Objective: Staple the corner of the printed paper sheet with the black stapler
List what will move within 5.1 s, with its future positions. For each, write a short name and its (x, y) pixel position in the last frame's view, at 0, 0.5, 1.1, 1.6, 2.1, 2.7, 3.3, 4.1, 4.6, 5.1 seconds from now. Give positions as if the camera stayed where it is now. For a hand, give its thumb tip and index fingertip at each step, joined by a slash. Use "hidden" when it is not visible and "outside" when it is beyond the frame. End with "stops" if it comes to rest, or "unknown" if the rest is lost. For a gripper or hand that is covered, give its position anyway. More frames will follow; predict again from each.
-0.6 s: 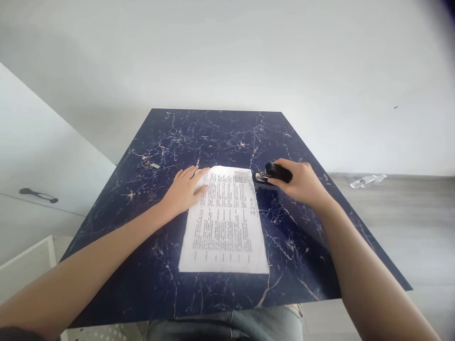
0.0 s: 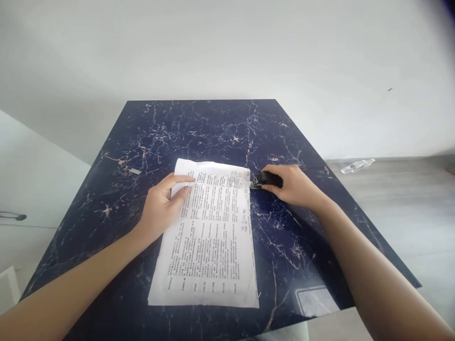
black stapler with orange button: (269, 180) (269, 185) (269, 185) (262, 185) (259, 185) (255, 187) (274, 172) (282, 170) (280, 170) (292, 175)
printed paper sheet: (208, 229) (212, 234) (213, 234) (214, 235) stops
left hand: (187, 187)/(194, 182) (191, 192)/(197, 184) (194, 195)/(195, 185) (195, 197)/(195, 187) (195, 197)/(196, 187) (195, 198)/(196, 188) (196, 200)/(200, 191) (201, 212)/(213, 206) (206, 215)/(215, 201) (207, 214)/(214, 200)
right hand: (266, 185)/(263, 180) (263, 190)/(257, 185) (255, 189)/(252, 182) (257, 173)/(255, 187) (254, 175)/(258, 190) (248, 181)/(253, 191) (279, 157)/(280, 176) (274, 175)/(285, 175) (272, 169)/(269, 161) (255, 191)/(235, 189)

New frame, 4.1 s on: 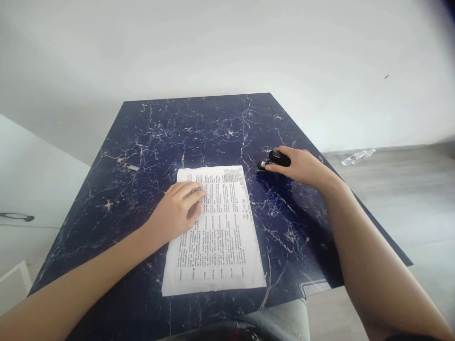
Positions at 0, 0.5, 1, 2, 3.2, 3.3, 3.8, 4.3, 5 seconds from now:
black stapler with orange button: (276, 161) (274, 160) (285, 165) (285, 165) (285, 165) (285, 165) (274, 161) (266, 153) (212, 193)
printed paper sheet: (213, 224) (212, 224) (212, 224) (212, 224) (212, 224) (212, 224) (212, 224) (218, 210) (217, 213)
left hand: (197, 203)/(208, 197) (202, 205)/(210, 192) (203, 204)/(209, 191) (203, 205)/(211, 192) (204, 204)/(210, 192) (203, 204)/(210, 192) (203, 203)/(209, 191) (211, 207)/(209, 181) (165, 178)/(181, 175)
right hand: (267, 165)/(278, 164) (264, 158)/(261, 151) (249, 181)/(230, 181) (247, 180)/(226, 180) (228, 180)/(224, 185) (228, 180)/(224, 184) (259, 158)/(256, 157) (266, 159)/(266, 144) (222, 190)/(215, 175)

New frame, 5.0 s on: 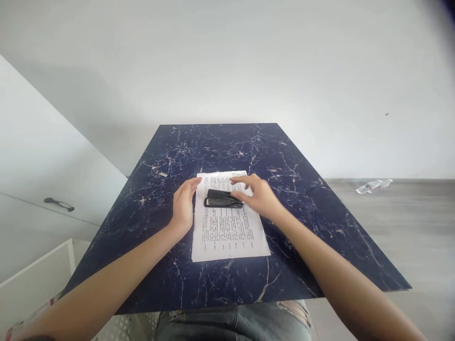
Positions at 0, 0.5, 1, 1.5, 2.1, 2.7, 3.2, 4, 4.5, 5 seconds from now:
small strip of staples: (163, 174) (163, 174) (163, 174) (163, 174) (163, 174) (163, 174) (169, 176) (192, 182) (201, 193) hidden
small strip of staples: hidden hidden hidden hidden hidden (237, 187) (276, 172) stops
left hand: (192, 182)/(202, 181) (187, 179)/(201, 180) (185, 179)/(199, 179) (204, 186)/(208, 181) (203, 197)/(204, 191) (197, 193)/(197, 190) (171, 180)/(173, 179) (195, 184)/(193, 183) (200, 197)/(201, 192) (201, 205)/(204, 199)
right hand: (233, 195)/(228, 183) (240, 200)/(233, 195) (228, 206)/(225, 198) (239, 203)/(222, 205) (227, 209)/(227, 198) (243, 188)/(240, 184) (279, 169)/(282, 168) (243, 188)/(241, 191) (244, 190)/(242, 193) (243, 192)/(241, 196)

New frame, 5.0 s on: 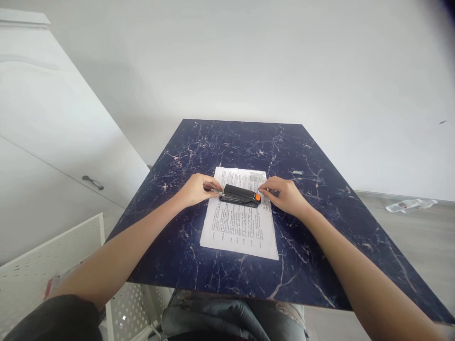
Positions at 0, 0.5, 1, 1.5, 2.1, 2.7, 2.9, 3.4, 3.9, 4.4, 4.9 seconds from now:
black stapler with orange button: (240, 196) (241, 195) (239, 195) (248, 197) (309, 212) (308, 213) (308, 213) (264, 211) (196, 203) stops
printed paper sheet: (240, 212) (240, 212) (240, 212) (248, 211) (312, 227) (311, 229) (311, 229) (267, 233) (194, 219) stops
small strip of staples: (297, 172) (297, 172) (297, 172) (297, 172) (297, 172) (297, 172) (297, 172) (297, 172) (297, 172) (293, 173) (196, 157)
left hand: (220, 196)/(223, 191) (210, 194)/(219, 188) (222, 190)/(230, 189) (195, 166)/(188, 158) (193, 165)/(186, 158) (191, 165)/(186, 159) (159, 161)/(149, 165) (159, 162)/(157, 171) (160, 162)/(157, 168) stops
right hand: (262, 189)/(260, 193) (248, 203)/(244, 189) (246, 204)/(244, 195) (257, 209)/(249, 194) (329, 219)/(312, 196) (328, 182)/(324, 172) (328, 191)/(320, 174) (254, 220)/(240, 209) (189, 195)/(180, 182) (294, 177)/(293, 173) (195, 160)/(198, 157)

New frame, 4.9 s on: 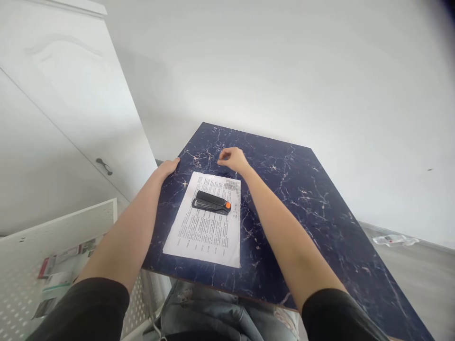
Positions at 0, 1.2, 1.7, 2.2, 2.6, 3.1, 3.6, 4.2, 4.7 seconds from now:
black stapler with orange button: (211, 203) (249, 218) (299, 200) (291, 205) (288, 206) (288, 206) (287, 205) stops
printed paper sheet: (208, 218) (253, 234) (241, 228) (243, 224) (245, 223) (248, 224) stops
small strip of staples: (220, 160) (210, 163) stops
left hand: (182, 156)/(174, 162) (239, 184)/(235, 177) (240, 188)/(238, 183) (241, 182)/(240, 176) (241, 182)/(242, 177) (244, 191)/(247, 184) stops
right hand: (218, 163)/(221, 161) (256, 230)/(258, 223) (302, 205)/(301, 197) (295, 210)/(288, 202) (290, 212)/(284, 204) (297, 192)/(287, 201) (292, 193)/(291, 207) (290, 193)/(287, 205) (287, 194)/(288, 207)

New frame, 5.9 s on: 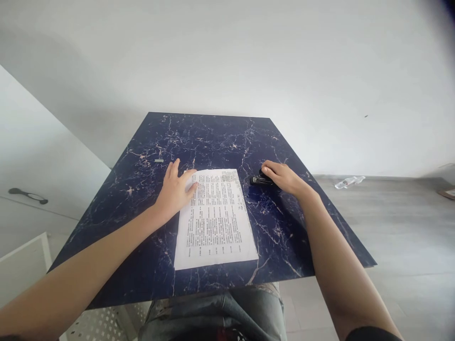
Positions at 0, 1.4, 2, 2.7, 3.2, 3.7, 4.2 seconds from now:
black stapler with orange button: (264, 179) (222, 188) (222, 188) (225, 180) (219, 190) stops
small strip of staples: hidden hidden hidden hidden hidden (210, 195) (264, 164)
left hand: (196, 183)/(197, 174) (208, 205)/(209, 176) (184, 165)/(203, 170) (199, 176)/(202, 174) (202, 184)/(198, 177) (213, 202)/(217, 193) (160, 162)/(163, 152)
right hand: (261, 168)/(265, 175) (235, 184)/(229, 182) (227, 194)/(224, 183) (236, 185)/(225, 181) (218, 198)/(221, 181) (219, 204)/(210, 203) (266, 165)/(265, 166)

